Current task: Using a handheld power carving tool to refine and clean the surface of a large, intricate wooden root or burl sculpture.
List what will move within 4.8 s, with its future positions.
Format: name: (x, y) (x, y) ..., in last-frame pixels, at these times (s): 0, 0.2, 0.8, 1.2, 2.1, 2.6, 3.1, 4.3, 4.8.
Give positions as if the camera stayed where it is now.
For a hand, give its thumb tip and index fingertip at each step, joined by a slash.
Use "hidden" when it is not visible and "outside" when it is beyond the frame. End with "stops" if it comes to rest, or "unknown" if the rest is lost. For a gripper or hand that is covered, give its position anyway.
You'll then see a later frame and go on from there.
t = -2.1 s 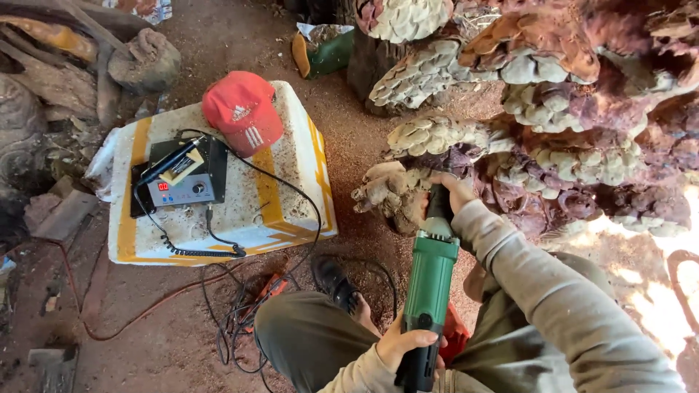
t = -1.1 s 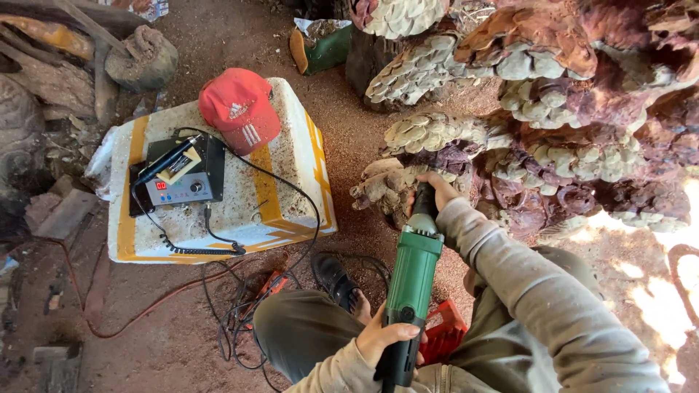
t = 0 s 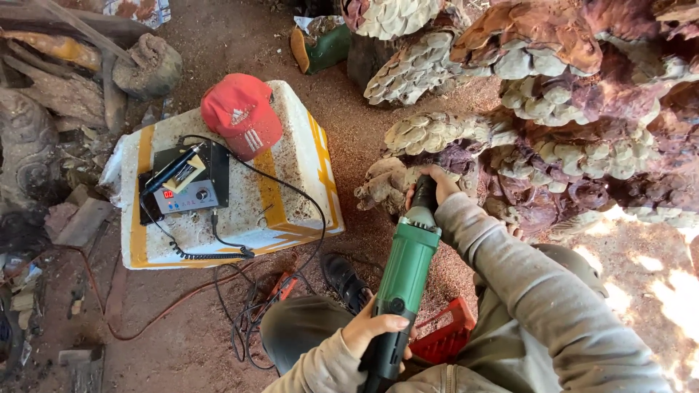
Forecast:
green electric die grinder: (412, 254) (409, 252) (412, 260) (422, 264) (417, 270) (394, 271) (406, 265) (423, 272) (417, 281)
left hand: (408, 319)/(409, 303) (402, 315)/(407, 303) (411, 325)/(415, 316) (421, 332)/(421, 307) (419, 338)/(420, 316) unknown
right hand: (417, 170)/(416, 181) (414, 170)/(414, 181) (412, 175)/(412, 184) (424, 177)/(424, 181) (414, 185)/(418, 194) (405, 184)/(405, 194) (407, 180)/(403, 193) (425, 182)/(429, 191) (423, 192)/(425, 201)

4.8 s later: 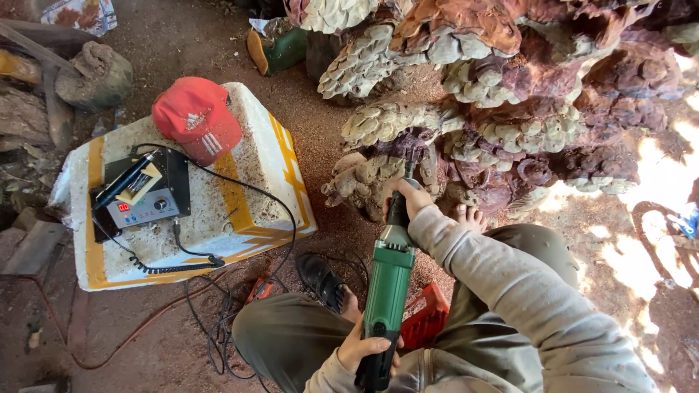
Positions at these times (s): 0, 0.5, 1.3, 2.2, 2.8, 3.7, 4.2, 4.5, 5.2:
green electric die grinder: (390, 273) (384, 291) (386, 296) (381, 296) (397, 297) (428, 205) (425, 191) (428, 185) (435, 196)
left hand: (389, 339)/(400, 322) (384, 356)/(398, 333) (389, 369)/(392, 325) (385, 368)/(393, 327) (399, 374)/(398, 316) (435, 280)/(429, 238) (419, 264)/(427, 229) (421, 263)/(428, 224) (435, 274)/(438, 233)
right hand: (388, 185)/(392, 194) (373, 201)/(382, 200) (368, 214)/(373, 215) (362, 208)/(367, 216) (381, 203)/(387, 209) (412, 107)/(418, 114) (421, 94)/(421, 96) (423, 89)/(425, 97) (420, 102)/(421, 102)

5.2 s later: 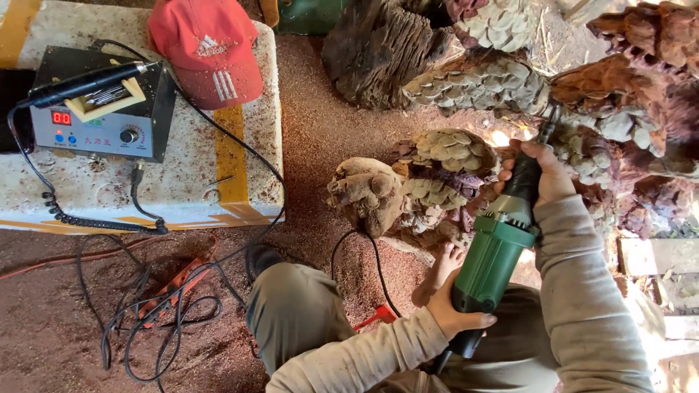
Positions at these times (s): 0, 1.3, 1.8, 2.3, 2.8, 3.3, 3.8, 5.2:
green electric die grinder: (501, 240) (496, 270) (497, 275) (492, 273) (477, 249) (479, 242) (481, 236) (479, 232)
left hand: (493, 319)/(477, 272) (475, 345)/(462, 289) (476, 345)/(468, 290) (467, 345)/(464, 290) (457, 315)/(453, 269) (459, 302)/(459, 257) (458, 299)/(459, 251) (460, 300)/(460, 251)
right hand: (520, 146)/(512, 145) (530, 180)/(524, 177) (536, 179)/(532, 177) (530, 185)/(529, 185) (511, 169)/(512, 168) (515, 164)/(511, 169) (519, 159)/(513, 171) (515, 153)/(511, 162)

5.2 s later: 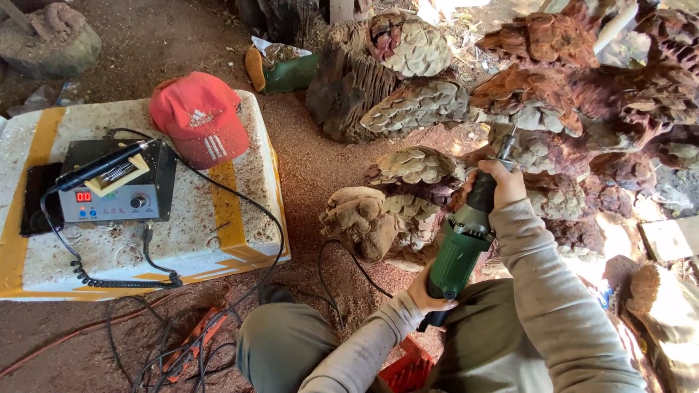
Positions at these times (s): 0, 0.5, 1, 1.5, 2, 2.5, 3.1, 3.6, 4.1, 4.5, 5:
green electric die grinder: (464, 241) (469, 241) (468, 240) (469, 238) (468, 241) (472, 240) (474, 242) (468, 257) (448, 283) (446, 294) (461, 292)
left hand: (463, 313)/(455, 263) (464, 310)/(456, 263) (468, 309)/(457, 260) (469, 312)/(460, 266) (465, 310)/(456, 261) (468, 312)/(459, 266) (472, 316)/(462, 272) (472, 330)/(470, 290) (452, 359)/(452, 318) (444, 372)/(455, 348) (447, 373)/(459, 349)
right hand: (477, 163)/(476, 172) (478, 162)/(475, 171) (476, 163)/(472, 168) (476, 158)/(477, 169) (476, 160)/(474, 165) (479, 159)/(474, 159) (478, 161)/(476, 160) (462, 172)/(465, 174) (451, 201)/(446, 196) (455, 208)/(449, 209) (482, 201)/(480, 206)

